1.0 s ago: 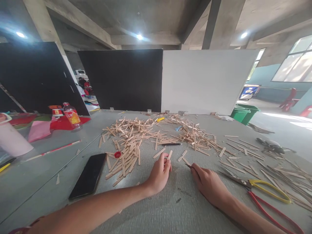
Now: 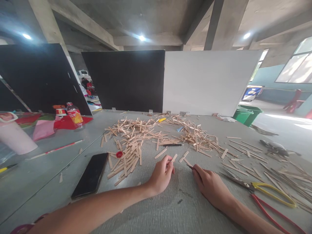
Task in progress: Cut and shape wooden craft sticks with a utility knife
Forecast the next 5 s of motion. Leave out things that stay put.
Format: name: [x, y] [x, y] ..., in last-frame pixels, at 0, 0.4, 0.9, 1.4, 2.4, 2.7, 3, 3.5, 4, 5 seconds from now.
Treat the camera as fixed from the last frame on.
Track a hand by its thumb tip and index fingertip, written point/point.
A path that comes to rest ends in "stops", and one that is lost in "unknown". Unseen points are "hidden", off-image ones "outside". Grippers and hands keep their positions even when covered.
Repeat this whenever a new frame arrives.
yellow and black utility knife: [6, 169] [6, 169] [6, 169] [6, 169] [168, 143] [192, 175] [219, 153] [224, 146] [226, 152] [218, 164]
dark red pen: [191, 167] [191, 168] [192, 167] [192, 168] [197, 167] [201, 169] [207, 171] stops
wooden craft stick: [174, 159] [174, 159] [176, 160] [179, 162] hidden hidden [161, 131] [167, 138] [175, 136] [180, 142]
left hand: [174, 161]/[174, 167] [173, 161]/[172, 169] [175, 162]/[174, 171] [176, 164]/[176, 174] [165, 142]/[164, 143] [194, 173]/[182, 166] [171, 138]/[169, 146] [170, 145]/[166, 152] [179, 145]/[179, 135] [182, 155]/[186, 138]
right hand: [193, 171]/[195, 177] [194, 172]/[194, 177] [194, 171]/[194, 177] [194, 171]/[194, 177] [198, 166]/[193, 162] [205, 165]/[195, 160] [218, 145]/[214, 152] [219, 150]/[212, 149] [215, 158]/[209, 147] [227, 176]/[217, 163]

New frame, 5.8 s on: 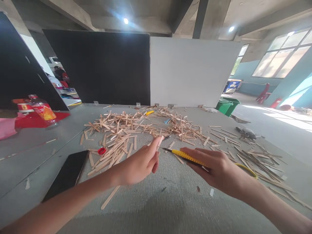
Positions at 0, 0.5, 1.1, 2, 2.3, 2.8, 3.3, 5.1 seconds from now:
yellow and black utility knife: [188, 158] [190, 151] [187, 151] [194, 154] [202, 154] [202, 154] [202, 154] [194, 150]
dark red pen: [187, 160] [187, 160] [187, 160] [187, 160] [187, 160] [186, 157] [179, 150] [153, 145]
wooden craft stick: [160, 142] [160, 137] [160, 137] [118, 126] hidden hidden hidden hidden
left hand: [162, 154]/[166, 147] [162, 146]/[165, 136] [158, 145]/[163, 140] [130, 128]/[128, 123] [134, 133]/[133, 128] [144, 148]/[146, 142] stops
right hand: [190, 164]/[177, 152] [186, 156]/[178, 149] [183, 157]/[177, 151] [182, 161]/[176, 161] [186, 168]/[180, 170] [196, 160]/[194, 163] [183, 159]/[187, 165] [203, 159]/[195, 160]

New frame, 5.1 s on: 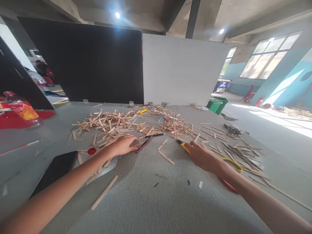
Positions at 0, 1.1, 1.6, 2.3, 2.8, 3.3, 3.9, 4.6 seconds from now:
yellow and black utility knife: [185, 147] [225, 136] [226, 135] [226, 133] [178, 180] [185, 153] [189, 139] [189, 161]
wooden craft stick: hidden hidden hidden hidden [155, 179] [162, 175] [160, 173] [162, 175]
left hand: [137, 147]/[139, 141] [137, 146]/[139, 141] [137, 146]/[139, 141] [138, 146]/[139, 141] [144, 150]/[145, 149] [164, 202]/[167, 183] [157, 190]/[160, 175] [162, 195]/[166, 176]
right hand: [193, 154]/[186, 156] [219, 133]/[221, 134] unknown

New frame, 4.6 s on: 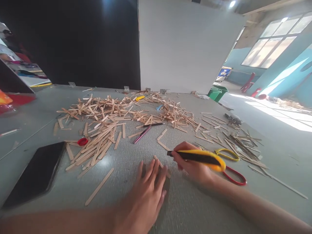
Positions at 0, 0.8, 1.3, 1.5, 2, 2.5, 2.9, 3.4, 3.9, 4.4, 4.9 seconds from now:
yellow and black utility knife: [199, 158] [192, 165] [191, 166] [192, 165] [191, 169] [192, 177] [193, 176] [194, 180] [198, 176] [201, 169] [199, 169]
wooden craft stick: [162, 167] [165, 167] [166, 168] [165, 166] [165, 165] [165, 166] [165, 166] [165, 168] [168, 176] [162, 148] [169, 138]
left hand: [162, 188]/[166, 168] [166, 198]/[166, 174] [166, 198]/[167, 173] [165, 197]/[168, 173] [164, 197]/[167, 175] [165, 200]/[168, 171] [166, 201]/[166, 169] [172, 200]/[164, 169] [156, 177]/[161, 170] [152, 153]/[151, 160] [159, 146]/[158, 158]
right hand: [173, 151]/[174, 153] [166, 160]/[164, 162] [166, 161]/[164, 162] [166, 161]/[164, 162] [165, 162]/[163, 164] [168, 166]/[165, 168] [168, 165]/[166, 169] [169, 167]/[166, 169] [172, 160]/[169, 158] [178, 149]/[173, 149] [176, 151]/[175, 146]

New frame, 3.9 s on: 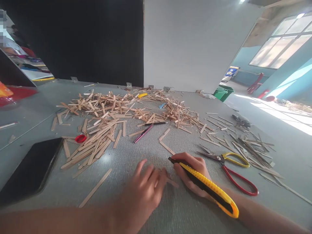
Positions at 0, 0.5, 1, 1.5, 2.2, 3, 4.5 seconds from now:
yellow and black utility knife: [206, 185] [210, 177] [207, 176] [186, 155] [190, 157] [185, 169] [173, 166]
wooden craft stick: [171, 181] [165, 151] [175, 140] [159, 131] [170, 142] [167, 152] [160, 173]
left hand: [157, 182]/[162, 174] [154, 155]/[152, 163] [163, 150]/[161, 164] [158, 139]/[157, 150] [161, 151]/[167, 145] [162, 170]/[173, 155] [156, 185]/[167, 172]
right hand: [176, 164]/[172, 162] [182, 153]/[177, 152] [180, 154]/[179, 148] [192, 145]/[185, 126] [199, 165]/[185, 148] [197, 176]/[180, 162] [176, 168]/[179, 165]

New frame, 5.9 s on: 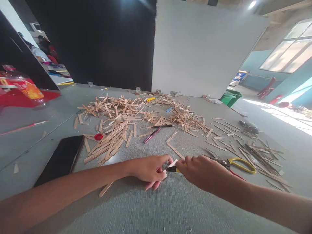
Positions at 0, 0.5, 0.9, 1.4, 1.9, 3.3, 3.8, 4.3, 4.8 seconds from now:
yellow and black utility knife: [176, 169] [188, 162] [188, 157] [186, 160] [187, 159] [184, 163] [193, 152] stops
wooden craft stick: [171, 165] [173, 154] [177, 146] [177, 150] [178, 150] [168, 156] stops
left hand: [167, 181]/[175, 169] [176, 183]/[176, 159] [171, 148]/[174, 156] [173, 146]/[168, 159] [173, 147]/[169, 159] [177, 172]/[169, 156] [175, 166]/[174, 156] [175, 170]/[175, 158] [175, 168]/[176, 161]
right hand: [191, 165]/[186, 168] [192, 166]/[187, 154] [193, 164]/[189, 153] [191, 167]/[189, 159] [192, 167]/[189, 159] [193, 168]/[182, 157] [199, 155]/[192, 147] [195, 154]/[190, 148] [195, 154]/[190, 148]

